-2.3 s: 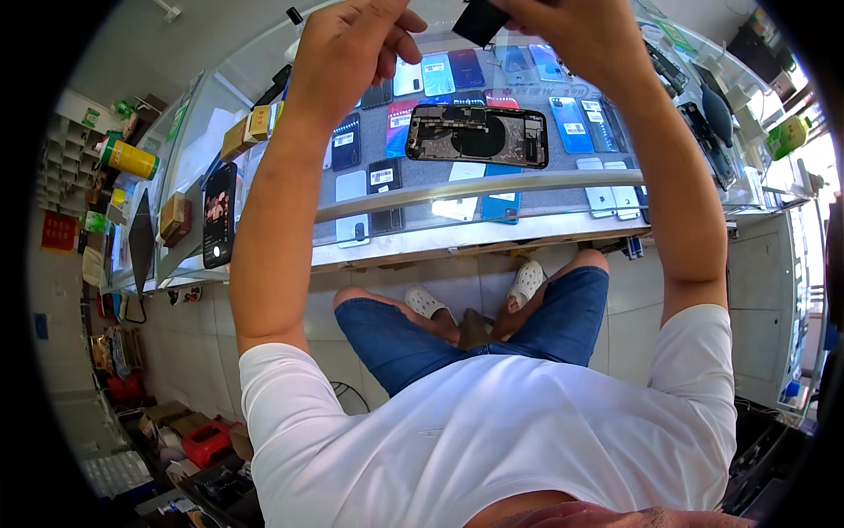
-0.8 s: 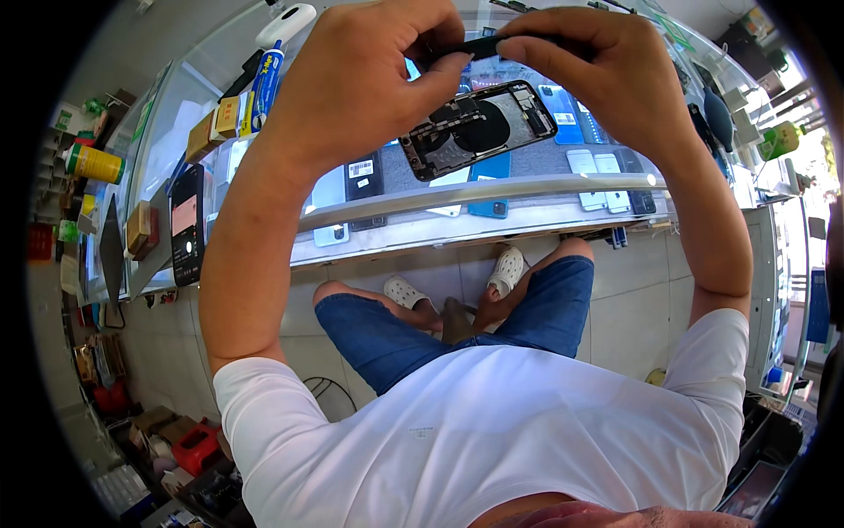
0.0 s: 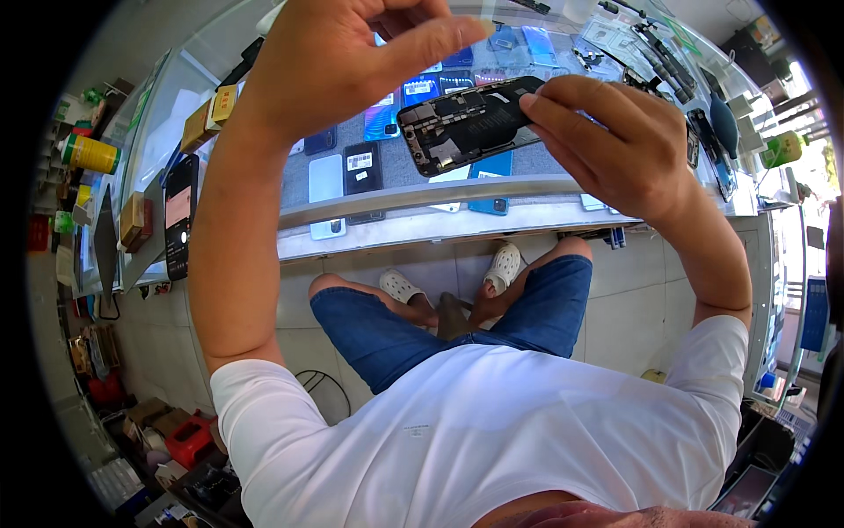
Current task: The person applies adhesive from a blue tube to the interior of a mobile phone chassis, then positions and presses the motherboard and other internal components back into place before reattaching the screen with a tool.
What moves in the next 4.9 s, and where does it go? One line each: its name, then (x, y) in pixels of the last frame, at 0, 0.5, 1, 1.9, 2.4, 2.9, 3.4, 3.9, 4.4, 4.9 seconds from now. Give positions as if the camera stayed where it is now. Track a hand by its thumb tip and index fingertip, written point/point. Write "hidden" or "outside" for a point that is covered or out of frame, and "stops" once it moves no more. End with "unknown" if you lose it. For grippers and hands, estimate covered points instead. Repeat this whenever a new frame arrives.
black L-shaped phone battery: (493, 123) (485, 125) (480, 124) (475, 128) (471, 128) (462, 132) (464, 133) (473, 131) (464, 133) (460, 138)
left hand: (452, 42)/(444, 41) (456, 71)/(433, 67) (432, 90)/(432, 76) (444, 103)/(448, 88) (422, 144)/(444, 82) (422, 174)/(439, 94) (418, 173)/(443, 95) (420, 175)/(444, 97) (420, 172)/(439, 96) (425, 170)/(443, 95)
right hand: (554, 125)/(540, 104) (539, 143)/(519, 118) (538, 146)/(516, 115) (541, 150)/(515, 127) (532, 152)/(518, 128) (527, 152)/(502, 124) (524, 151)/(497, 124) (522, 152)/(492, 118) (520, 154)/(490, 116) (524, 150)/(496, 119)

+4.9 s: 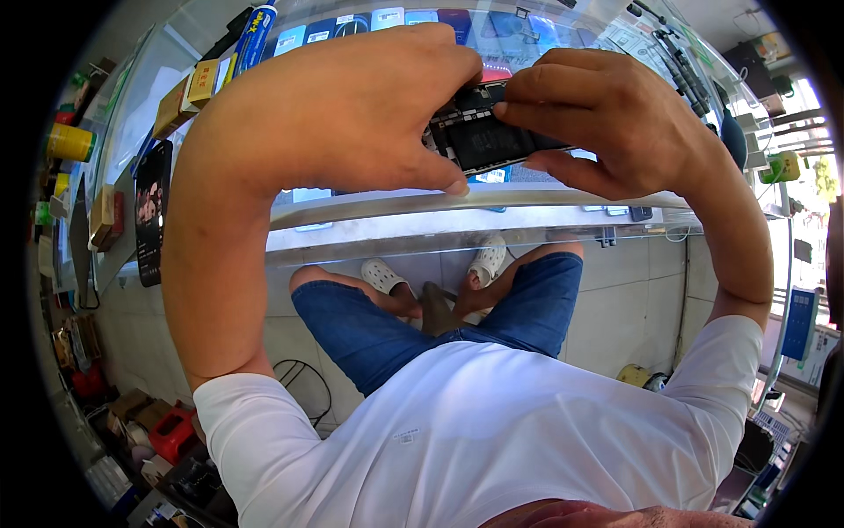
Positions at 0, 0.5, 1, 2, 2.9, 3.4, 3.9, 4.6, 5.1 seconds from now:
black L-shaped phone battery: (496, 137) (497, 135) (500, 137) (511, 127) (502, 120) (489, 132) stops
black phone screen assembly: hidden hidden hidden hidden hidden hidden (737, 100) (664, 58) (667, 54)
left hand: (436, 166)/(461, 81) (434, 167)/(456, 84) (434, 167)/(465, 82) (421, 169)/(463, 81) (418, 190)/(459, 135) (420, 167)/(460, 57) (406, 168)/(414, 41) (425, 134)/(400, 47) (420, 132)/(401, 57)
right hand: (548, 152)/(522, 115) (541, 152)/(520, 112) (544, 153)/(519, 114) (591, 144)/(565, 115) (575, 148)/(559, 124) (578, 135)/(568, 95) (568, 155)/(569, 101) (672, 72)/(679, 61) (670, 70)/(676, 58)

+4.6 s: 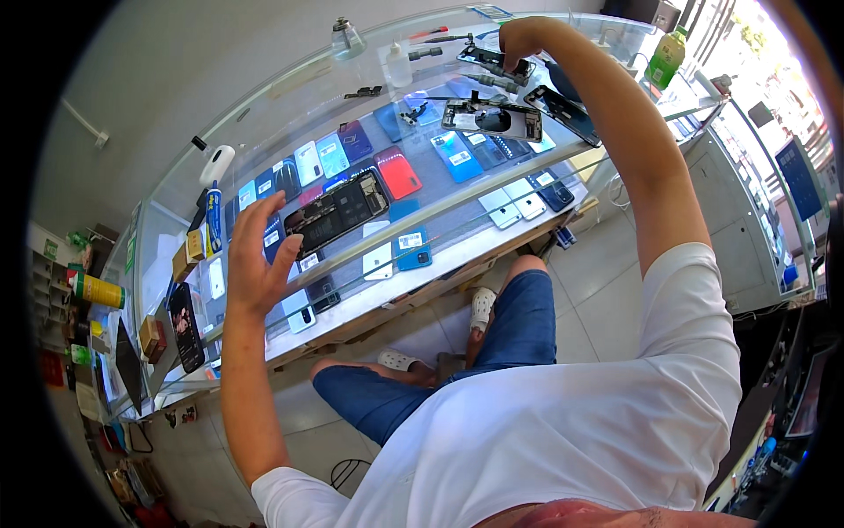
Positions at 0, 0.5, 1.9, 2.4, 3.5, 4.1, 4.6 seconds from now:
black phone screen assembly: (496, 63) (499, 58) (312, 149) (290, 157) (299, 168) (302, 174) (299, 177)
left hand: (301, 237)/(279, 195) (301, 237)/(283, 200) (308, 170)/(306, 158) (300, 167)/(300, 155) (300, 170)/(301, 173) (300, 174)/(300, 170) (297, 178)/(298, 168)
right hand: (509, 70)/(513, 54) (508, 69)/(512, 53) (345, 138)/(323, 118) (344, 152)/(315, 151) (349, 211)/(346, 204) (343, 211)/(350, 200) (332, 215)/(340, 211)

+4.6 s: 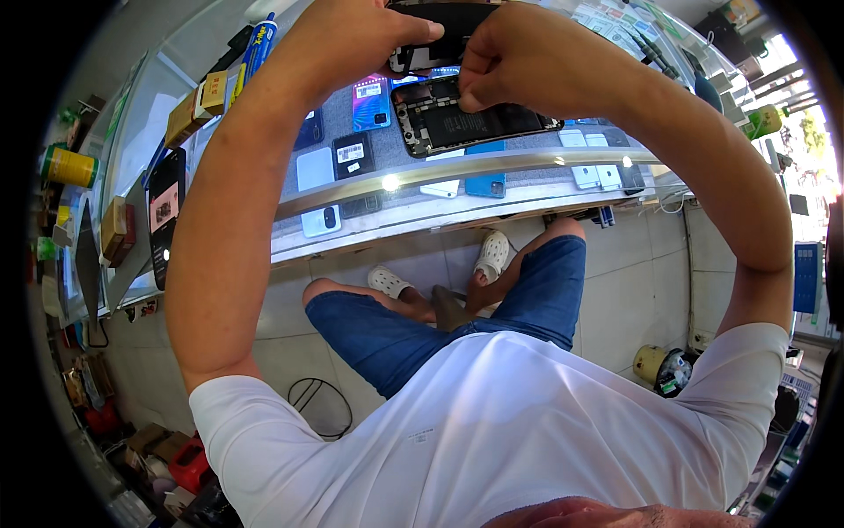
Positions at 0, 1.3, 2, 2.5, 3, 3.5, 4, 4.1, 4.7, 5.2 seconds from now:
black phone screen assembly: (459, 32) (465, 34) (463, 35) (459, 38) (469, 38) (443, 17) (446, 40) stops
left hand: (436, 34)/(433, 24) (434, 37)/(429, 30) (435, 36)/(431, 32) (440, 38)/(440, 32) (436, 37)/(433, 30) (419, 29)/(412, 14) (412, 53)/(408, 37) (417, 56)/(412, 39) (421, 63)/(420, 49) (424, 58)/(419, 44)
right hand: (480, 103)/(487, 102) (492, 97)/(486, 87) (480, 114)/(486, 108) (477, 114)/(486, 106) (509, 98)/(503, 73) (501, 49)/(482, 29) (496, 93)/(474, 79) (499, 98)/(478, 86) (504, 108)/(477, 93) (504, 112)/(477, 94)

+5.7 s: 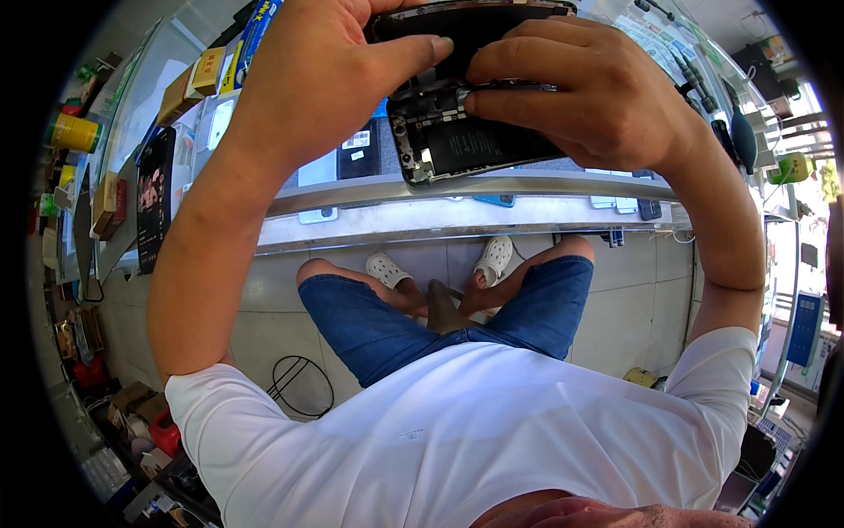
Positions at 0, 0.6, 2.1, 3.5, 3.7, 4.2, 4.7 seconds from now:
right hand: (536, 126)/(488, 96) (530, 122)/(491, 97) (524, 131)/(488, 101) (523, 126)/(493, 107) (527, 137)/(501, 113) (531, 140)/(523, 118) (520, 124)/(485, 110)

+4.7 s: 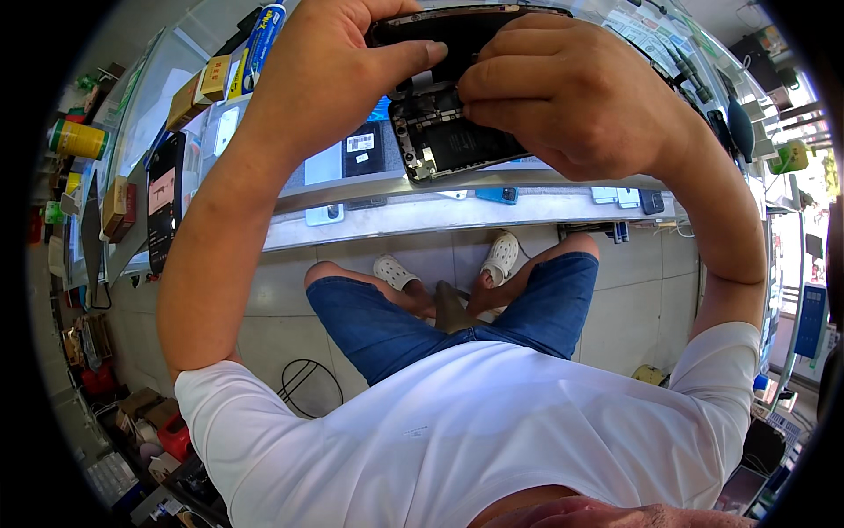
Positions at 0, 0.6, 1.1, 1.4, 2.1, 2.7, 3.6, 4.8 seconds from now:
black phone screen assembly: (468, 41) (469, 42) (467, 39) (468, 40) (485, 41) (490, 47) (469, 44) (473, 47)
left hand: (440, 56)/(431, 38) (442, 58)/(432, 38) (435, 56)/(427, 40) (430, 60)/(425, 35) (419, 71)/(466, 54) (427, 96)/(469, 81) (426, 90)/(461, 61) (425, 75)/(459, 59)
right hand: (514, 121)/(480, 108) (518, 132)/(498, 111) (517, 128)/(497, 110) (525, 110)/(502, 98) (724, 41)/(710, 19) (743, 100)/(733, 88) (596, 196)/(610, 183) (743, 167)/(745, 153)

